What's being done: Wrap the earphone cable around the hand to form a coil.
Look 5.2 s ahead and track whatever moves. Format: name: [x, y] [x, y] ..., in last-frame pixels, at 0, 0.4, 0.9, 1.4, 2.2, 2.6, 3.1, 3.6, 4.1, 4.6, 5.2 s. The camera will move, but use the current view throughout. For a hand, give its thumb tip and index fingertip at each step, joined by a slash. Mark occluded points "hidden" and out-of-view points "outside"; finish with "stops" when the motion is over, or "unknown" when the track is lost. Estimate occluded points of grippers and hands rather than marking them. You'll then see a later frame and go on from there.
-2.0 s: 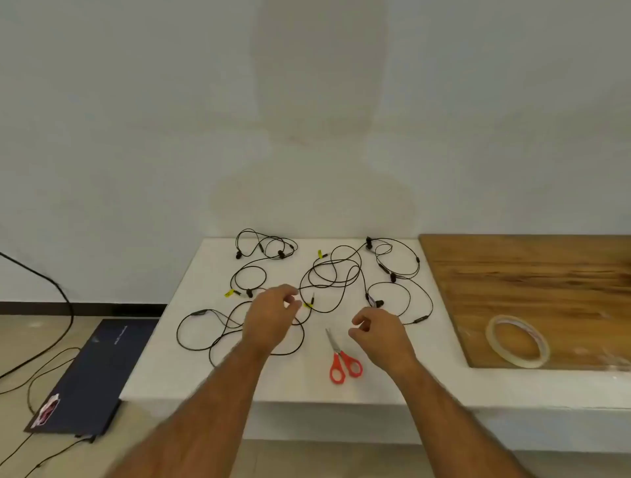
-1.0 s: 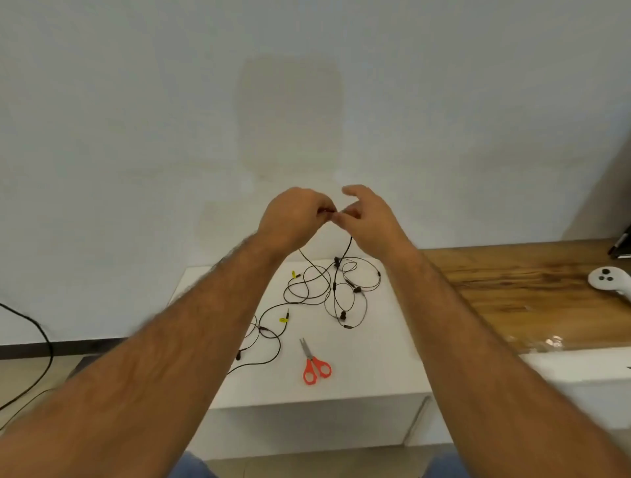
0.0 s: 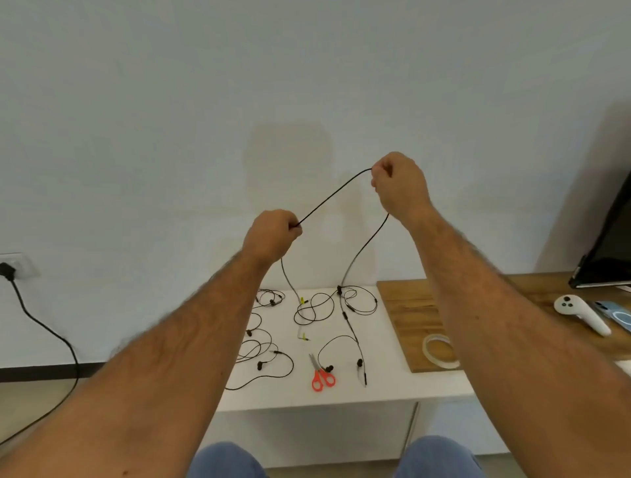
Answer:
black wired earphones: [355, 258] [354, 252] [394, 238] [405, 228] [411, 224] [393, 222] [384, 225] [390, 225] [345, 226] [397, 242] [388, 231]
left hand: [297, 227]/[296, 233] [331, 172]/[328, 180] [328, 177]/[340, 190] [323, 168]/[332, 188] [332, 173]/[346, 194] [297, 144]/[318, 168] [350, 187]/[364, 191] [354, 182]/[364, 205] [304, 122]/[319, 136] [329, 179]/[338, 204] [355, 178]/[362, 201]
right hand: [380, 170]/[375, 176] [334, 162]/[345, 152] [354, 172]/[357, 159] [347, 173]/[352, 156] [375, 142]/[371, 152] [367, 156]/[363, 166] [348, 160]/[344, 168] [357, 161]/[351, 169] [320, 210]/[315, 222] [343, 181]/[341, 193] [359, 171]/[355, 178]

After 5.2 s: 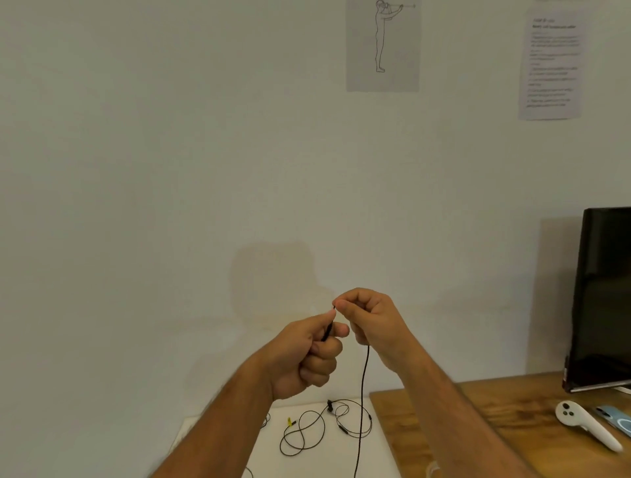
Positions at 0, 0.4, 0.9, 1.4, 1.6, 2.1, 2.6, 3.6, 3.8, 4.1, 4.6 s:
black wired earphones: [366, 365] [358, 373] [312, 336] [303, 360] [300, 350] [326, 327] [322, 328] [328, 331] [323, 324] [310, 313] [324, 337]
left hand: [334, 311]/[340, 334] [321, 283]/[327, 303] [287, 281]/[303, 294] [282, 288]/[300, 286] [295, 290]/[304, 313] [324, 320]/[329, 347] [326, 308]/[330, 327] [328, 304]/[328, 339] [325, 297]/[323, 319] [294, 267]/[329, 288] [320, 300]/[337, 349]
right hand: [338, 302]/[334, 308] [323, 320]/[322, 334] [318, 341]/[316, 351] [305, 365]/[301, 373] [301, 354]/[299, 365] [329, 310]/[330, 317] [325, 321]/[326, 335] [336, 308]/[333, 312] [324, 323]/[316, 332] [317, 359]/[304, 368] [337, 324]/[336, 329]

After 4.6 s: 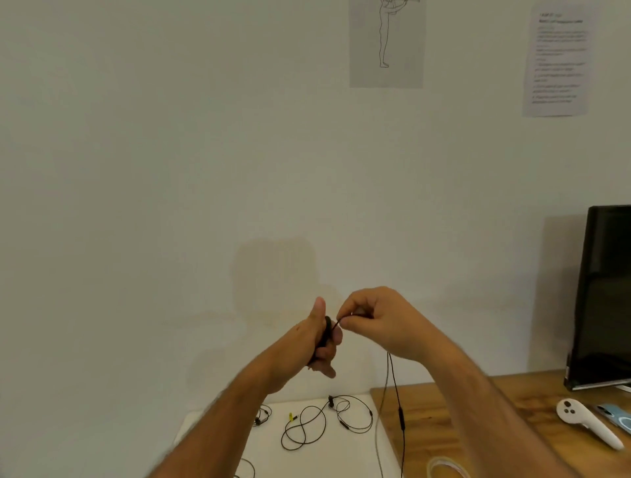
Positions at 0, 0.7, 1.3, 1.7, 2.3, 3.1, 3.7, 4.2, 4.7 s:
black wired earphones: [326, 332] [310, 317] [329, 341] [325, 320] [313, 338] [326, 358] [321, 370] [326, 363] [332, 368]
left hand: [322, 296]/[339, 344] [292, 268]/[328, 294] [323, 296]/[333, 348] [319, 278]/[330, 307] [309, 295]/[336, 333] [338, 327]/[319, 350] [326, 333]/[318, 361] [335, 325]/[332, 359] [317, 333]/[335, 346]
right hand: [339, 320]/[338, 324] [320, 358]/[308, 366] [343, 314]/[342, 317] [320, 335]/[322, 344] [333, 353]/[337, 365] [331, 329]/[321, 338] [329, 342]/[320, 341] [338, 337]/[328, 342] [341, 348]/[334, 346]

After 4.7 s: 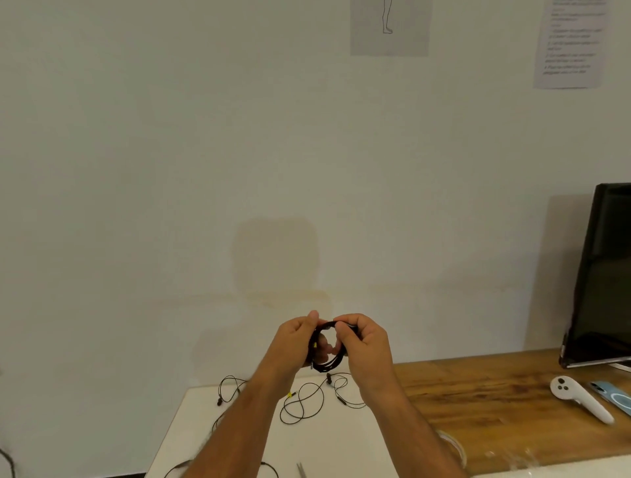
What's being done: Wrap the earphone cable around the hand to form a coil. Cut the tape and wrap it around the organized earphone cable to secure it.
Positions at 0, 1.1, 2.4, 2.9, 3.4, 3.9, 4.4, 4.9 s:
black wired earphones: [329, 346] [359, 459] [353, 469] [351, 467] [354, 453] [355, 450] [352, 435] [351, 432]
left hand: [314, 311]/[332, 324] [349, 449]/[352, 447] [339, 446]/[339, 449] [339, 445]/[342, 448] [344, 435]/[349, 438] [345, 431]/[349, 436] [342, 416]/[348, 419] [336, 415]/[344, 424]
right hand: [339, 326]/[332, 324] [365, 442]/[365, 439] [372, 452]/[369, 453] [365, 448]/[362, 451] [368, 442]/[355, 442] [362, 435]/[356, 438] [350, 427]/[348, 431] [349, 416]/[341, 424]

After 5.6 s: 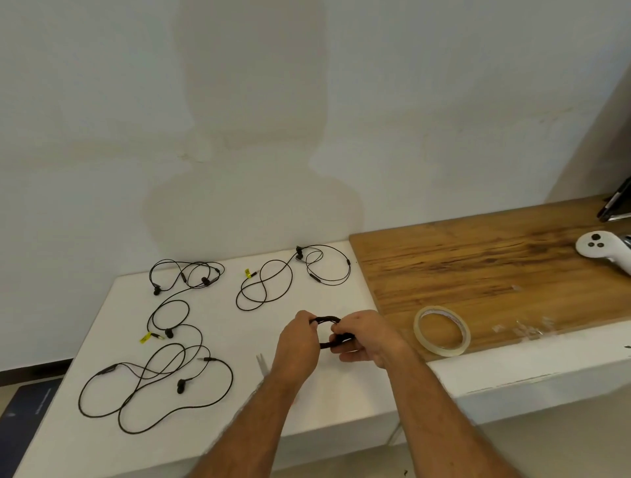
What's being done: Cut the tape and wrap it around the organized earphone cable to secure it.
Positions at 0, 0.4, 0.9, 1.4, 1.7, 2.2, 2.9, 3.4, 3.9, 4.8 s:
black wired earphones: [330, 332] [337, 330] [329, 325] [331, 343] [333, 344] [333, 344] [342, 348] stops
roll of clear tape: [442, 331] [442, 331] [442, 331] [442, 331] [442, 331] [442, 331] [442, 331] [435, 325] [417, 321] [422, 325]
left hand: [308, 318]/[313, 319] [327, 322]/[336, 325] [318, 327]/[321, 323] [330, 351]/[329, 343] [330, 349]/[330, 326] [333, 337]/[332, 320] [401, 332]/[394, 321] [396, 328]/[397, 330] [380, 329]/[381, 320] [376, 333]/[378, 329]
right hand: [335, 330]/[331, 332] [346, 323]/[342, 321] [345, 329]/[338, 326] [345, 351]/[336, 339] [338, 358]/[335, 332] [343, 340]/[342, 308] [478, 329]/[470, 331] [421, 345]/[431, 348] [410, 337]/[416, 342] [336, 433]/[341, 431]

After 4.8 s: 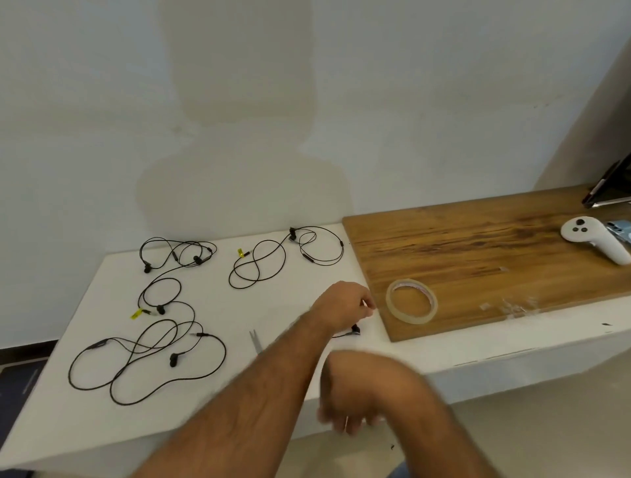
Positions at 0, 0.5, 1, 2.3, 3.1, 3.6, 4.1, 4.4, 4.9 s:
red-handled scissors: [256, 343] [295, 359] [334, 375] [396, 334] [393, 332] [393, 330] [401, 327] [412, 302] [405, 304]
left hand: [367, 310]/[370, 306] [370, 312]/[371, 311] [363, 303]/[366, 305] [379, 304]/[381, 306] [377, 303]/[380, 304] [376, 303]/[380, 304] [371, 295]/[373, 297] [382, 303]/[379, 292] [383, 309]/[381, 295]

